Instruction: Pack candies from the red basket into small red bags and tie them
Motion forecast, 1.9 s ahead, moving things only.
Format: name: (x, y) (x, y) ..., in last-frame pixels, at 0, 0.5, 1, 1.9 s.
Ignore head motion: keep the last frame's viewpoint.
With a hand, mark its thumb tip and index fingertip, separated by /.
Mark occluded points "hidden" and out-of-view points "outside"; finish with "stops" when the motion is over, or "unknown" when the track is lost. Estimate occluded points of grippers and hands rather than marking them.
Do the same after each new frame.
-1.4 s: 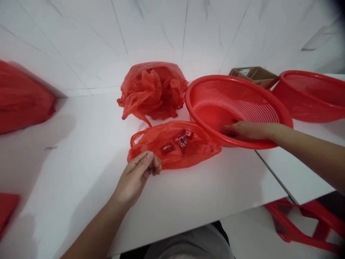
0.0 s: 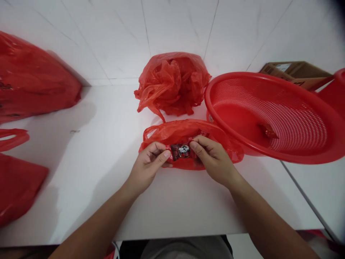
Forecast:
red candy with gold lettering: (268, 132) hidden hidden (181, 156)
right hand: (192, 143)/(196, 156) (256, 128)/(241, 124) (258, 132)/(262, 131) (191, 143)/(186, 144)

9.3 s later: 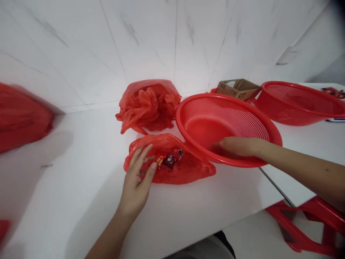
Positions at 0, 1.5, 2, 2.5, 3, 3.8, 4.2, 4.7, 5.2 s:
small red plastic bag: (169, 160) (185, 163) (191, 153) (182, 149) (170, 178) (160, 242) (164, 245) (174, 175) (177, 184)
left hand: (156, 162)/(151, 145) (151, 157)/(147, 148) (132, 125)/(120, 147) (44, 104)/(46, 106) unknown
right hand: (221, 148)/(217, 152) (225, 176)/(214, 169) (278, 101)/(257, 103) (292, 36)/(261, 41) unknown

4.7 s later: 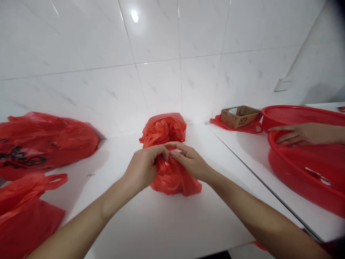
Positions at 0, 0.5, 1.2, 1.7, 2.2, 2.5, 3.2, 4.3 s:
left hand: (154, 164)/(165, 165) (162, 162)/(171, 154) (147, 172)/(150, 177) (165, 166)/(165, 173) (158, 166)/(161, 173) (166, 169)/(169, 160) (171, 168)/(174, 169) (151, 162)/(151, 162)
right hand: (171, 152)/(163, 148) (183, 153)/(180, 159) (201, 154)/(199, 159) (181, 177)/(178, 164) (190, 170)/(182, 167) (185, 171)/(180, 159) (182, 167)/(181, 170) (183, 172)/(187, 168)

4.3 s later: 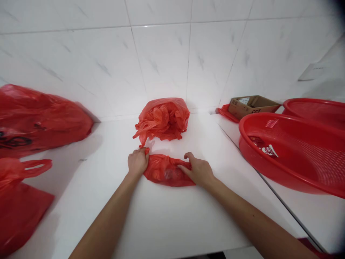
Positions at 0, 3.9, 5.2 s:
small red plastic bag: (168, 170) (106, 139) (106, 139)
red bag stuffed with plastic bags: (163, 119) (170, 120) (166, 120)
small red plastic bag: hidden (224, 158) (206, 185)
left hand: (147, 151)/(147, 151) (174, 174)/(180, 158) (187, 197)/(192, 189)
right hand: (181, 165)/(185, 160) (260, 173)/(250, 166) (247, 175)/(232, 166)

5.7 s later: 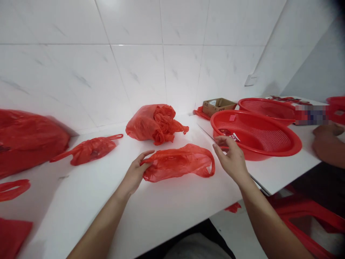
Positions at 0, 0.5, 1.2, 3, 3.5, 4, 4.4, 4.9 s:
red perforated basket: (256, 135) (256, 135) (256, 135) (226, 143) (230, 144) stops
small red plastic bag: (178, 163) (174, 169) (183, 177) (179, 184) (177, 180) (165, 174) stops
red and white candy packet: hidden hidden hidden (209, 137) (190, 147) (155, 164) (157, 166) (161, 165)
left hand: (155, 159)/(155, 150) (140, 161)/(146, 158) (160, 171)/(164, 167) (158, 164)/(162, 158) (160, 163)/(162, 156) (148, 162)/(152, 164) (151, 163)/(151, 170) (154, 165)/(157, 171)
right hand: (212, 147)/(215, 142) (205, 174)/(190, 163) unknown

